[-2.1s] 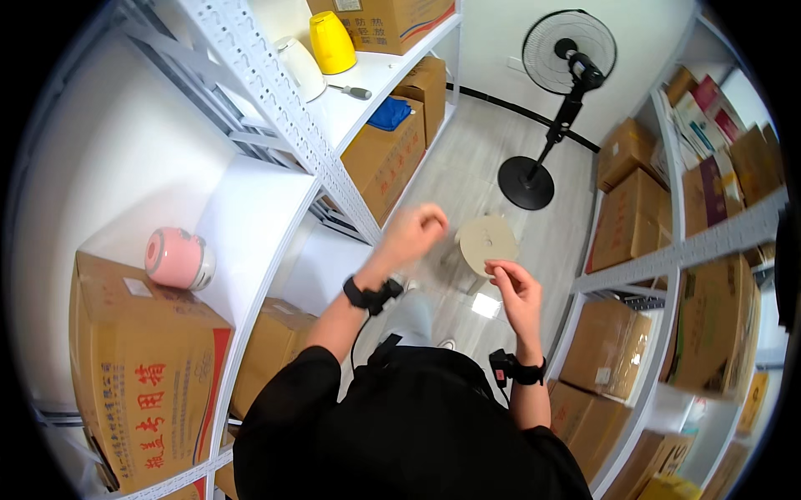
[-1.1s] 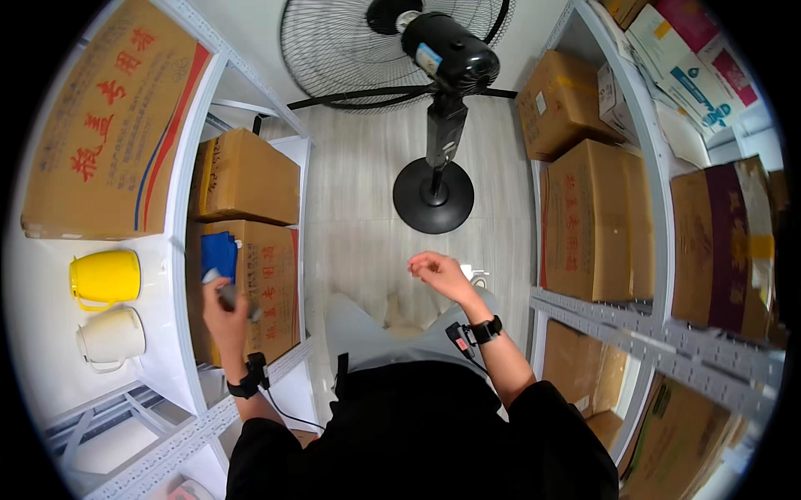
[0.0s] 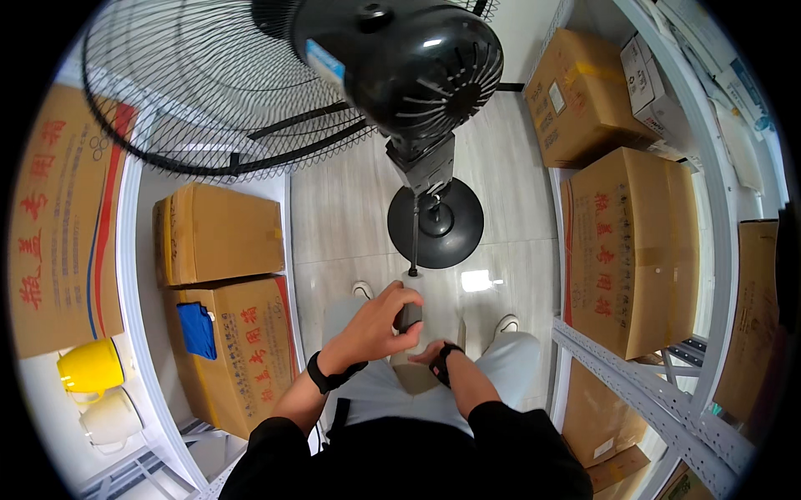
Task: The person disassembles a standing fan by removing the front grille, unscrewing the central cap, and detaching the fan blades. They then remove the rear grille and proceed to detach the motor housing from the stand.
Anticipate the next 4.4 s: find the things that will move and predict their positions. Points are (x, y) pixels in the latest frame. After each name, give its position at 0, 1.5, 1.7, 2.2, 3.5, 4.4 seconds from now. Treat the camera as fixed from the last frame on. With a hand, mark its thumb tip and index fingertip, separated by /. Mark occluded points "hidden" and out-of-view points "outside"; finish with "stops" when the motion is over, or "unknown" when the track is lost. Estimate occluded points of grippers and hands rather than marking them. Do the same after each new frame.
gray-handled screwdriver: (412, 285) (490, 374) (483, 312) (483, 194) (501, 281) (514, 272)
black standing fan: (423, 156) (423, 156) (429, 133) (428, 130) (417, 138) (440, 140)
black front fan grille: (265, 19) (265, 19) (273, 16) (273, 39) (259, 69) (247, 101)
beige round stool: (417, 371) (431, 362) stops
left hand: (417, 329)/(418, 302) (405, 185)/(375, 141) (434, 127)/(375, 96) (442, 146)/(397, 113) (433, 149)/(387, 125) (454, 159)/(415, 134)
right hand: (409, 362)/(428, 368) (493, 250)/(492, 245) (480, 218)/(480, 216) (470, 156)/(472, 154) (483, 231)/(490, 226) (477, 193)/(494, 180)

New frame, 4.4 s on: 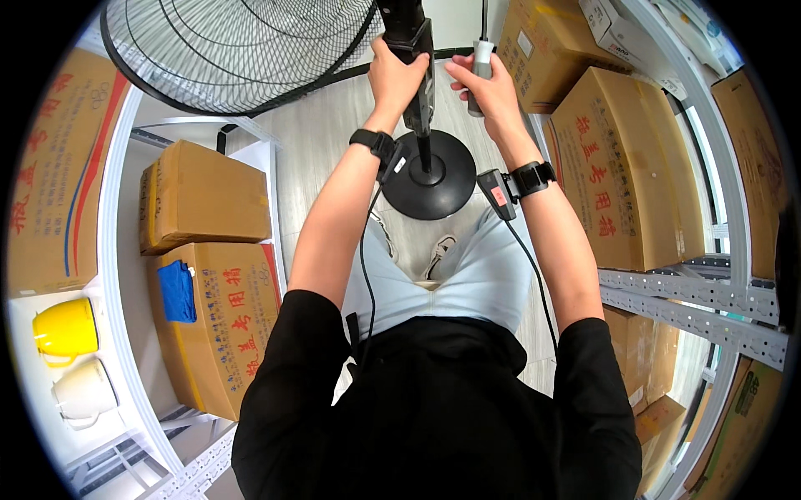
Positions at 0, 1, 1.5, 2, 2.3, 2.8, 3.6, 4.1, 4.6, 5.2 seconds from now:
gray-handled screwdriver: (483, 52) (446, 29) (419, 29) (406, 41) (412, 44) (432, 49) (413, 126) (483, 75) (546, 88) (551, 7)
black standing fan: (413, 56) (405, 59) (386, 64) (377, 79) (378, 76) (368, 54) (320, 39) (285, 57) (356, 56) (335, 59)
black front fan grille: (244, 15) (236, 21) (221, 8) (199, 29) (204, 42) (219, 58) (250, 1) (193, 90) (258, 69) (325, 35)
left hand: (426, 57)/(388, 41) (424, 69)/(421, 41) (411, 73)/(398, 43) (405, 82)/(380, 52) (408, 85)/(377, 53) (399, 65)/(356, 47) (396, 58)/(347, 43) (348, 60)/(298, 61) (403, 94)/(361, 69) (389, 89)/(370, 72)
right hand: (448, 65)/(464, 61) (411, 32)/(431, 43) (388, 37)/(410, 46) (379, 46)/(398, 52) (384, 52)/(395, 52) (405, 53)/(417, 61) (326, 159)/(391, 80) (423, 81)/(462, 41) (492, 83)/(523, 58) (534, 1)/outside

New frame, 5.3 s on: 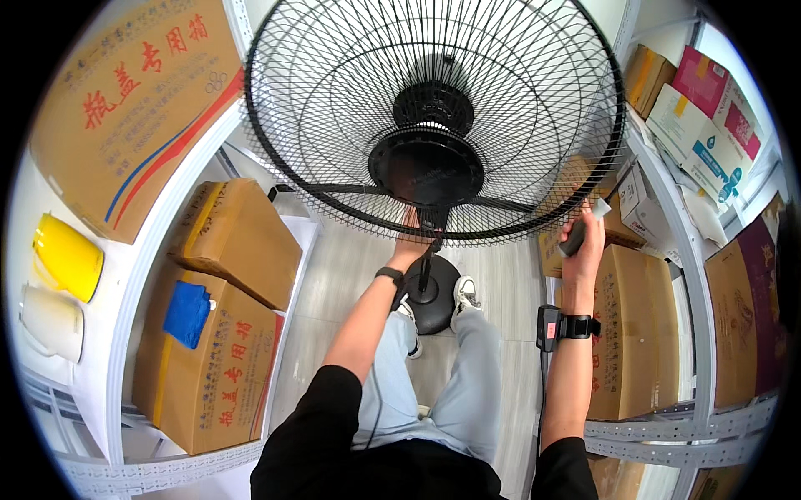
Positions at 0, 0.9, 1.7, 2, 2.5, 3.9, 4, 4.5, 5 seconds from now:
gray-handled screwdriver: (598, 209) (656, 111) (609, 22) (595, 34) (603, 34) (594, 40) (596, 53) (600, 42) (604, 37)
black standing fan: (433, 212) (444, 196) stops
black front fan grille: (425, 169) (421, 165) (425, 140) (422, 129) (417, 133) (409, 128) (409, 129) (405, 139) (412, 131)
left hand: (438, 233)/(428, 212) outside outside outside outside outside outside (497, 0)/(492, 1) outside
right hand: (587, 207)/(582, 198) (648, 135)/(644, 132) (635, 44)/(618, 38) (625, 50)/(610, 47) (634, 52)/(618, 38) (664, 69)/(650, 62) (666, 66)/(642, 66) (667, 59)/(656, 49) (660, 69)/(665, 58)

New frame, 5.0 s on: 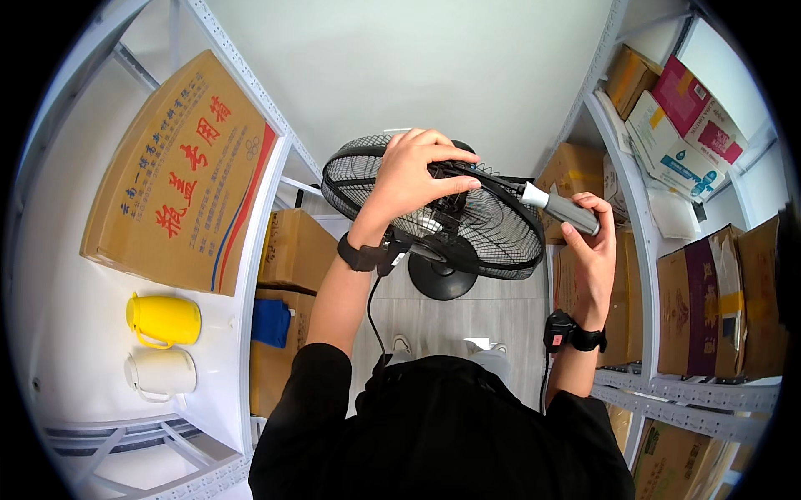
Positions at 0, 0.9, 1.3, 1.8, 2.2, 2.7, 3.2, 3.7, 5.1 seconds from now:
left hand: (474, 182)/(470, 165) (471, 180)/(466, 144) (472, 178)/(464, 145) (470, 180)/(461, 152) stops
right hand: (565, 223)/(580, 202) (579, 210)/(583, 196) (573, 210)/(578, 188) (573, 206)/(575, 195) (558, 222)/(567, 204) (567, 215)/(578, 188) stops

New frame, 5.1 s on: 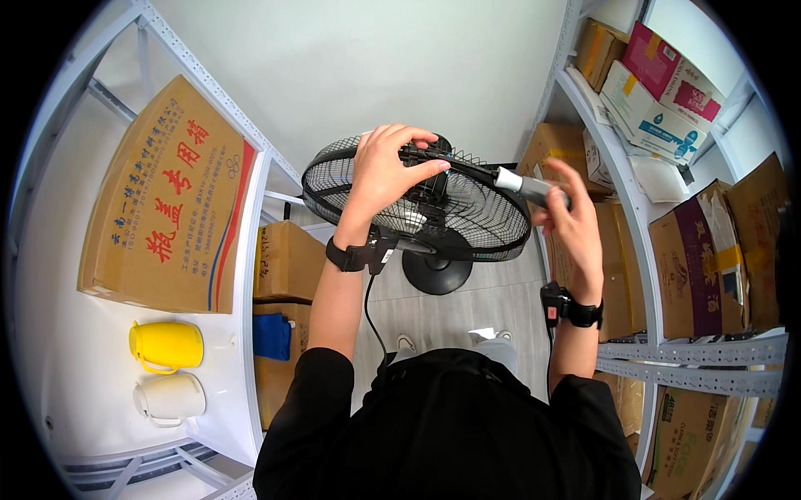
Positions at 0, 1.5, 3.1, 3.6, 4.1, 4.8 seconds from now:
gray-handled screwdriver: (508, 181) (514, 173) (511, 179) (511, 176) (511, 181) (560, 229)
left hand: (444, 168)/(430, 142) (446, 168)/(432, 141) (443, 165)/(430, 141) (445, 166)/(430, 141) (445, 164)/(432, 140) (378, 142)/(375, 128)
right hand: (544, 187)/(548, 164) (556, 181)/(556, 169) (539, 191)/(549, 177) (541, 186)/(547, 174) (529, 201)/(541, 178) (546, 237)/(554, 231)

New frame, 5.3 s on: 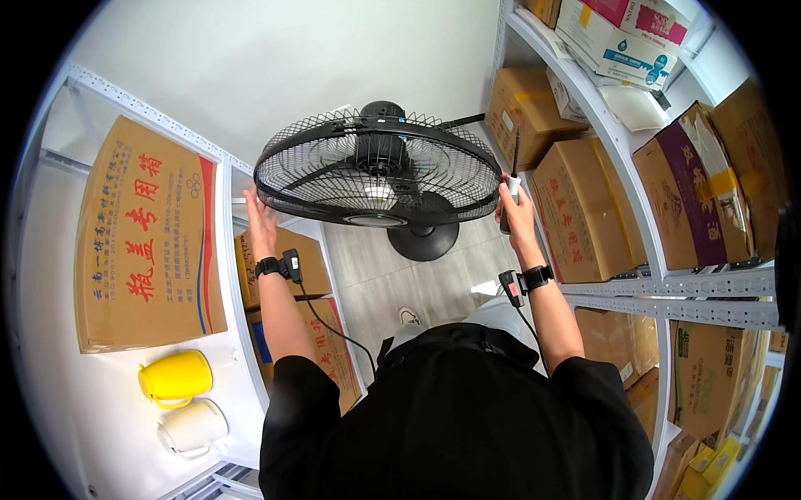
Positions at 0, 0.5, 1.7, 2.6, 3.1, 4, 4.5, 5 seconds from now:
gray-handled screwdriver: (513, 185) (520, 203) (504, 221) (446, 261) (410, 256) (412, 251) (420, 274) (512, 228)
black front fan grille: (376, 206) (379, 210) (360, 254) (374, 341) (353, 329) (280, 315) (265, 318) (271, 330)
left hand: (245, 191)/(257, 183) (257, 192)/(270, 181) (228, 258)/(245, 245) (305, 395)/(300, 378) (325, 391)/(303, 376) (296, 379)/(276, 383) (292, 376)/(278, 383) (286, 333)/(273, 337)
right hand: (500, 185)/(498, 176) (505, 198)/(506, 193) (492, 219)/(484, 213) (439, 261)/(429, 258) (397, 252)/(385, 246) (404, 259)/(403, 258) (410, 283)/(409, 281) (494, 227)/(491, 223)

